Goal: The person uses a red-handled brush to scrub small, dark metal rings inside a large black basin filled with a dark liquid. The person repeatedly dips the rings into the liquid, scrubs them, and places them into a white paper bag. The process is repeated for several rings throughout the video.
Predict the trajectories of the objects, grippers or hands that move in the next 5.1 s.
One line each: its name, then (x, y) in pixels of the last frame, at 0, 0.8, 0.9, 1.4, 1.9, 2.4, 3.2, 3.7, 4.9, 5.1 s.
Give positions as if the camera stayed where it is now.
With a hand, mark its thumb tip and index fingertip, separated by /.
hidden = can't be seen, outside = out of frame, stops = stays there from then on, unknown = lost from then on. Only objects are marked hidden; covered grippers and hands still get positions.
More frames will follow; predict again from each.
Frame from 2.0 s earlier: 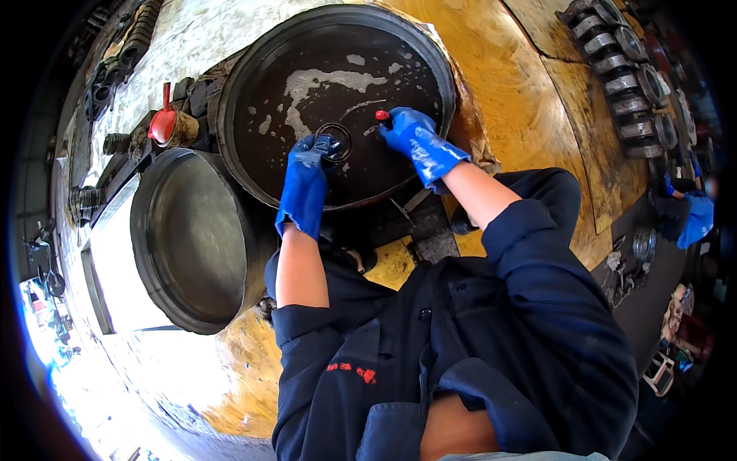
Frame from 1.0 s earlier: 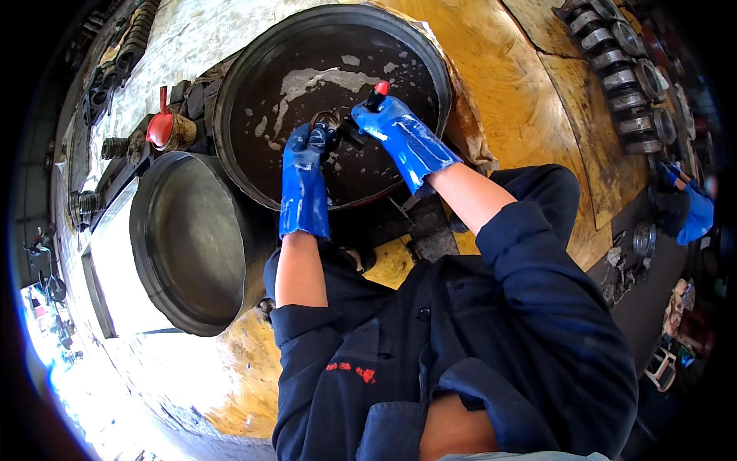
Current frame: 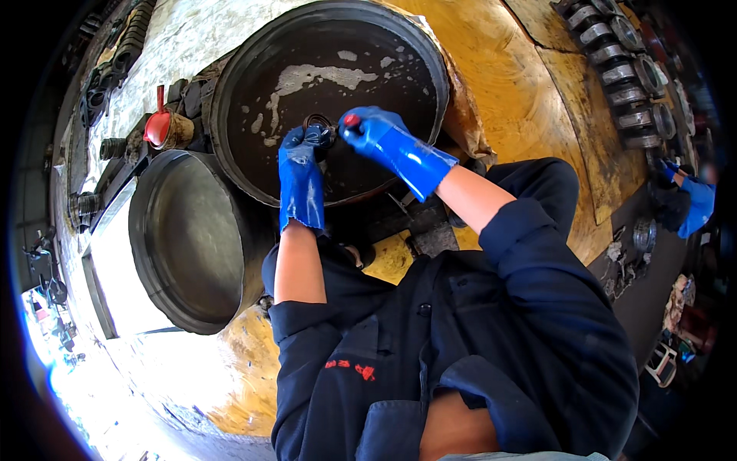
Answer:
red-handled brush: (348, 124) (386, 102) (406, 111) (362, 155) (369, 151) (366, 152) (398, 131) (383, 130) (367, 119) (379, 106)
small dark metal ring: (319, 130) (326, 108) (341, 107) (324, 119) (458, 75) hidden hidden hidden hidden hidden
left hand: (323, 127)/(324, 126) (344, 119)/(339, 109) (346, 124)/(344, 111) (321, 128)/(320, 117) (445, 67)/(455, 65) (439, 71)/(438, 66) (326, 161)/(305, 133) (328, 158)/(310, 158) (349, 148)/(349, 142) (349, 150)/(345, 142)
right hand: (346, 129)/(348, 125) (382, 109)/(389, 117) (394, 118)/(399, 122) (376, 162)/(370, 156) (383, 147)/(383, 152) (387, 152)/(383, 150) (398, 142)/(396, 135) (393, 139)/(393, 132) (357, 135)/(350, 132) (368, 119)/(366, 121)

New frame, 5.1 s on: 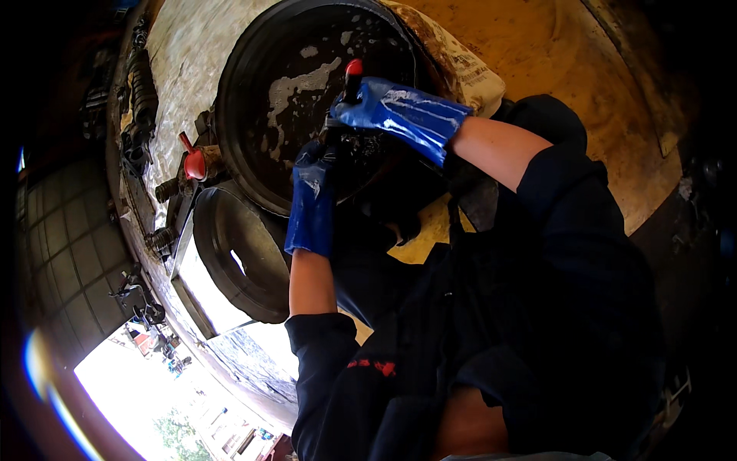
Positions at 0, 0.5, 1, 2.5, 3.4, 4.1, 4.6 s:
red-handled brush: (347, 98) (353, 83) (360, 135) (364, 133) (341, 111) (371, 87) (358, 101)
small dark metal ring: (326, 148) (332, 141) (333, 139) (336, 144) (332, 133) (335, 120) (320, 112)
left hand: (339, 147)/(337, 139) (339, 141)/(339, 133) (323, 135)/(330, 129) (329, 136)/(342, 132) (328, 131)/(332, 127) (329, 127)/(325, 121) (311, 126)/(311, 114)
right hand: (337, 118)/(343, 115) (344, 99)/(354, 104) (350, 147)/(343, 143) (371, 129)/(365, 128) (333, 119)/(327, 110) (358, 96)/(366, 99) (344, 114)/(362, 114)

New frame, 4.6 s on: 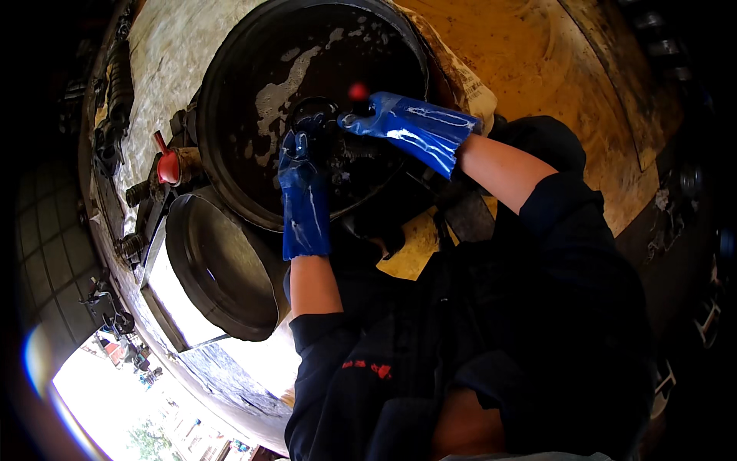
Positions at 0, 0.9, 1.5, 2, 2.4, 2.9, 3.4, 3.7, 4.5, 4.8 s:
red-handled brush: (357, 109) (341, 110) (346, 105) (362, 111) (352, 114) (365, 103) (356, 98) (365, 91) (344, 124) (343, 128)
small dark metal ring: (313, 119) (327, 146) (323, 136) (321, 125) (320, 137) (330, 136) (317, 137) (325, 125) (321, 127) (321, 132)
left hand: (302, 134)/(303, 120) (318, 146)/(322, 142) (326, 135)/(333, 133) (308, 134)/(307, 129) (319, 138)/(317, 135) (331, 135)/(320, 126) (310, 142)/(308, 138) (318, 132)/(317, 128) stops
right hand: (343, 123)/(358, 123) (337, 122)/(334, 113) (351, 104)/(348, 99) (352, 112)/(360, 114) (352, 123)/(350, 112) (356, 123)/(357, 128) (345, 113)/(360, 113) (352, 102)/(365, 105) (342, 137)/(352, 127) (349, 137)/(350, 125)

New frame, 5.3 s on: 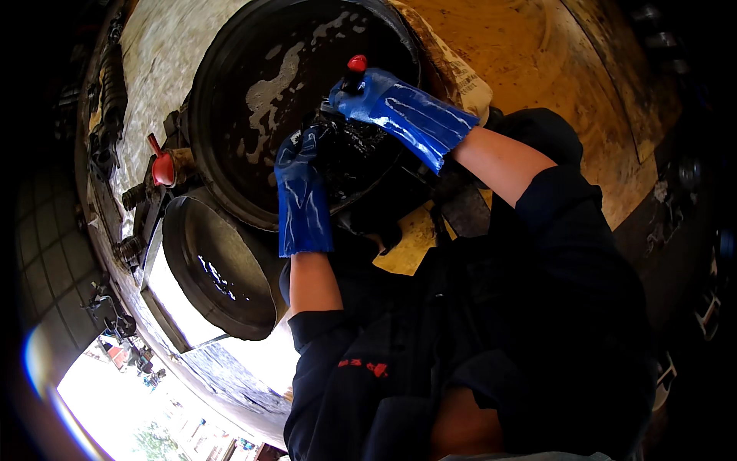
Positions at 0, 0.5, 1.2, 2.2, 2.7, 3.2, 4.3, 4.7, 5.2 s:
red-handled brush: (351, 86) (352, 91) (354, 123) (343, 85) (345, 128) (341, 181) (349, 170) (346, 168) (363, 136)
small dark metal ring: (321, 129) (316, 124) (336, 140) (311, 129) (301, 118) (311, 79) hidden hidden hidden
left hand: (312, 134)/(314, 128) (310, 134)/(304, 129) (339, 145)/(333, 125) (310, 136)/(308, 130) (318, 138)/(311, 124) (306, 87)/(309, 69) (399, 57)/(401, 52) (350, 52)/(350, 31) (324, 146)/(310, 148)
right hand: (336, 102)/(341, 103) (348, 105)/(361, 102) (369, 132)/(364, 118) (334, 100)/(341, 100) (349, 134)/(349, 123) (347, 168)/(342, 164) (380, 166)/(377, 167) (365, 157)/(359, 155) (377, 143)/(375, 134)

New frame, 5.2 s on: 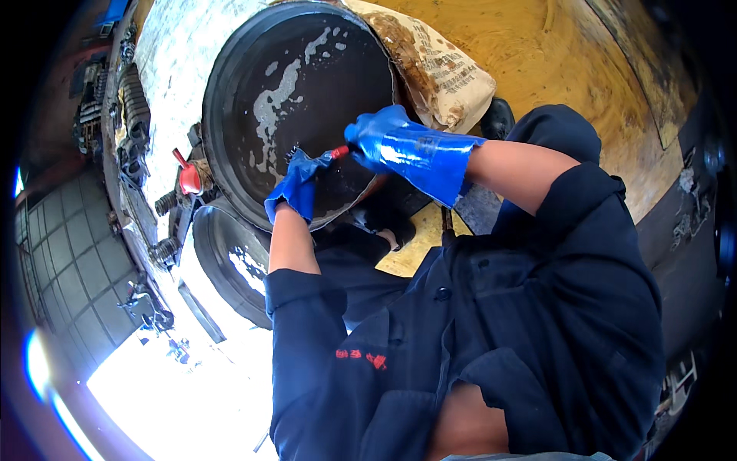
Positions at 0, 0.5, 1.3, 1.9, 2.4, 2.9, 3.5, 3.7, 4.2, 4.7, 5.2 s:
red-handled brush: (349, 149) (341, 119) (312, 143) (344, 101) (324, 116) (336, 127) (334, 103) (346, 98) (344, 144) (335, 112) (319, 122)
small dark metal ring: hidden hidden (305, 168) (327, 140) (315, 153) (310, 159) (314, 152) (299, 142) (315, 161) (310, 146) (309, 148)
left hand: (322, 156)/(313, 157) (338, 150)/(326, 137) (318, 164)/(317, 156) (322, 160)/(319, 150) (320, 157)/(321, 145) (306, 159)/(312, 148) (305, 152)/(307, 147) (288, 150)/(292, 142) (297, 150)/(319, 148) (302, 155)/(308, 149) (307, 154)/(313, 148)
right hand: (362, 154)/(362, 144) (347, 128)/(346, 115) (300, 160)/(298, 149) (327, 124)/(336, 120) (315, 121)/(322, 133) (327, 147)/(336, 145) (322, 115)/(336, 117) (329, 118)/(340, 116) (346, 151)/(334, 136) (326, 127)/(326, 117) (307, 133)/(306, 122)

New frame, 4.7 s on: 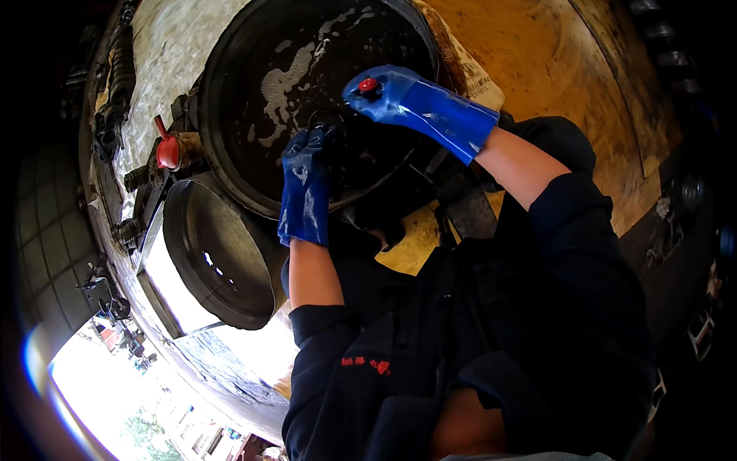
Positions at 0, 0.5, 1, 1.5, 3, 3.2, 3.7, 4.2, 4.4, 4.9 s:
red-handled brush: (365, 93) (351, 98) (370, 105) (363, 88) (355, 119) (365, 101) (369, 84) (355, 122) (353, 140) (362, 84)
small dark metal ring: (327, 124) (328, 126) (325, 118) (335, 122) (327, 129) (328, 125) (326, 119) (321, 111) (314, 118) (286, 93)
stained white paper bag: (466, 69) (466, 69) (466, 69) (466, 69) (466, 69) (466, 69) (466, 69) (466, 69) (466, 69) (454, 57)
left hand: (318, 132)/(324, 128) (325, 132)/(330, 127) (321, 127)/(316, 119) (334, 132)/(331, 121) (312, 129)/(323, 124) (312, 130)/(323, 125) (317, 127)/(322, 121) (330, 128)/(324, 118) (330, 138)/(325, 123) (290, 111)/(282, 100)
right hand: (354, 106)/(353, 96) (337, 106)/(335, 95) (358, 104)/(366, 110) (367, 78)/(365, 98) (357, 125)/(351, 117) (362, 103)/(361, 90) (355, 88)/(361, 95) (365, 134)/(365, 118) (367, 141)/(366, 122) (425, 70)/(437, 60)

